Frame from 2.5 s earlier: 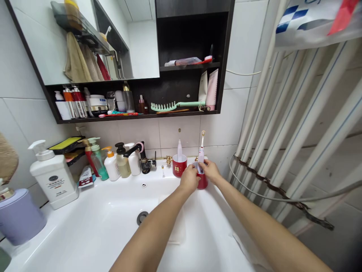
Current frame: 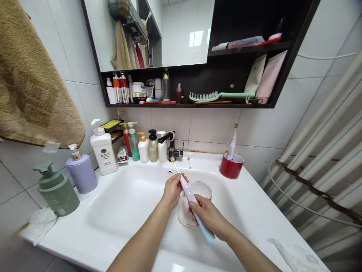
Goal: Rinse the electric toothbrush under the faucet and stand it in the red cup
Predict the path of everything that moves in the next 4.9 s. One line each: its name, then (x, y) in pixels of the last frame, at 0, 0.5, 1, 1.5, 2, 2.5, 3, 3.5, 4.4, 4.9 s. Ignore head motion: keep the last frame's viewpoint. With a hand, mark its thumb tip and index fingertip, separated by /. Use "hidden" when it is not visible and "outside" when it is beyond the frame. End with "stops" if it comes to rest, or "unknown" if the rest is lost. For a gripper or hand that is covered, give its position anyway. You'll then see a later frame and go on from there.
left hand: (181, 174)/(184, 175) (178, 175)/(179, 175) stops
right hand: (189, 200)/(190, 205) (188, 202)/(188, 206) (187, 202)/(185, 206) (187, 202)/(184, 204) (188, 205)/(184, 204) (186, 205)/(184, 210) stops

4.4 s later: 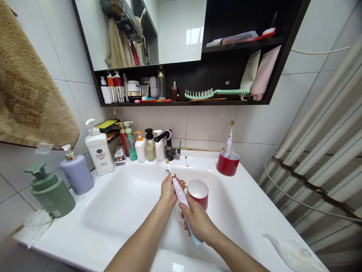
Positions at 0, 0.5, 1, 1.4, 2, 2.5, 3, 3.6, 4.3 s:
pink and blue electric toothbrush: (185, 207) (187, 208) (185, 212) (204, 191) (211, 188) (209, 187) (193, 205) (189, 210) (190, 210)
white toothbrush head with beige bristles: (169, 166) (169, 167) (161, 165) (180, 163) stops
white toothbrush head with gray bristles: (186, 161) (186, 161) (186, 161) (186, 161) (186, 161) (193, 158) (170, 163) stops
left hand: (172, 172)/(175, 176) (172, 173)/(174, 174) (166, 172)/(167, 172) (181, 166)/(182, 168) (181, 163)/(181, 163) (191, 163)/(191, 162) (174, 168)/(174, 171) (174, 169)/(173, 172) (176, 170)/(175, 174)
right hand: (181, 203)/(179, 207) (183, 204)/(180, 207) (182, 206)/(182, 212) (199, 185)/(197, 191) (207, 180)/(205, 186) (205, 180)/(203, 186) (189, 200)/(188, 206) (185, 205)/(183, 209) (186, 204)/(183, 204)

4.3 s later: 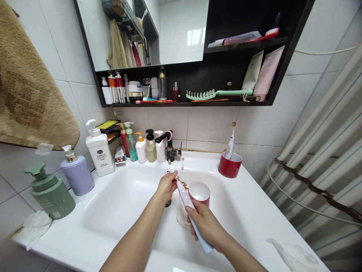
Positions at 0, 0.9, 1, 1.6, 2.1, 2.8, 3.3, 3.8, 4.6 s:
red cup with gold handle: (200, 194) (200, 194) (200, 194) (200, 194) (200, 194) (200, 194) (200, 194) (200, 194) (202, 203)
pink and blue electric toothbrush: (192, 213) (193, 210) (194, 210) (194, 210) (194, 209) (195, 210) (195, 210) (195, 209) (207, 175)
white toothbrush head with gray bristles: (171, 167) (176, 165) (176, 165) (178, 165) (178, 164) (178, 164) (179, 164) (178, 164) (213, 144)
left hand: (177, 172)/(176, 175) (179, 172)/(182, 176) (180, 173)/(182, 176) (181, 174)/(183, 176) (183, 174)/(184, 176) (184, 174)/(185, 177) (184, 172)/(186, 176) (183, 173)/(186, 177) (198, 208)/(199, 201)
right hand: (188, 206)/(184, 207) (189, 203)/(187, 205) (189, 203)/(186, 205) (190, 202)/(187, 205) (189, 202)/(187, 205) (189, 202)/(186, 202) (189, 201)/(187, 203) (190, 201)/(187, 201) (204, 174)/(204, 175)

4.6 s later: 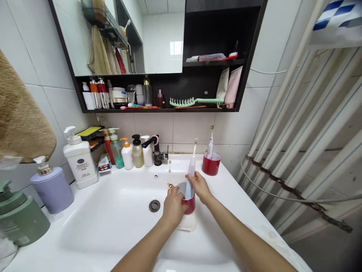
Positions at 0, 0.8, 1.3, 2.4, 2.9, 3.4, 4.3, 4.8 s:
red cup with gold handle: (188, 202) (193, 165) (194, 163) stops
pink and blue electric toothbrush: (191, 175) (193, 148) (193, 146) hidden (195, 148) stops
white toothbrush head with gray bristles: (195, 146) (193, 132) (193, 130) hidden (194, 131) stops
left hand: (185, 207)/(186, 201) (192, 166)/(193, 164) (193, 163)/(195, 158) (196, 159)/(192, 157) (189, 161)/(191, 152) (198, 161)/(185, 142) (182, 150)/(198, 174) (182, 203)/(179, 208)
right hand: (189, 175)/(188, 176) (191, 153)/(191, 152) (193, 150)/(195, 148) unknown

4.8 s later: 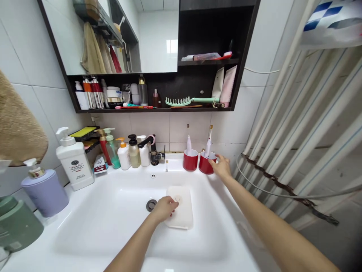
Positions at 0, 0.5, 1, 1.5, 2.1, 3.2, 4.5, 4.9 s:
red cup with gold handle: (207, 164) (213, 177) (182, 202) (179, 198) (181, 194) stops
pink and blue electric toothbrush: (208, 147) (216, 159) (183, 181) (168, 172) (173, 200) (170, 202) (177, 193) (178, 190)
yellow-bristled toothbrush head: (210, 131) (221, 137) (185, 157) (152, 143) (156, 164) (153, 168) (165, 165) (175, 162)
left hand: (178, 202)/(175, 207) (175, 198)/(175, 200) (183, 179)/(180, 169) (168, 165)/(165, 162) (160, 171)/(163, 172) (158, 174)/(159, 175) (167, 173)/(166, 176) (175, 166)/(172, 166)
right hand: (210, 160)/(213, 157) (212, 176)/(214, 176) (183, 201)/(183, 200) (180, 196)/(180, 187) (174, 204)/(175, 214) (171, 204)/(173, 214) (179, 196)/(179, 207) (180, 195)/(180, 206)

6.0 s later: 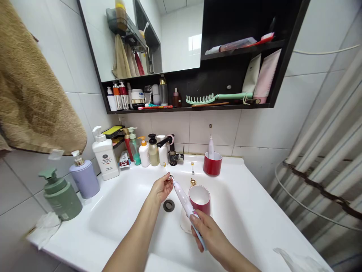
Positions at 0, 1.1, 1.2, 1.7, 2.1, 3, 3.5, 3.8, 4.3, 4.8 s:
left hand: (170, 174)/(169, 177) (174, 175)/(174, 178) (175, 176)/(174, 179) (175, 176)/(176, 179) (176, 176)/(178, 179) stops

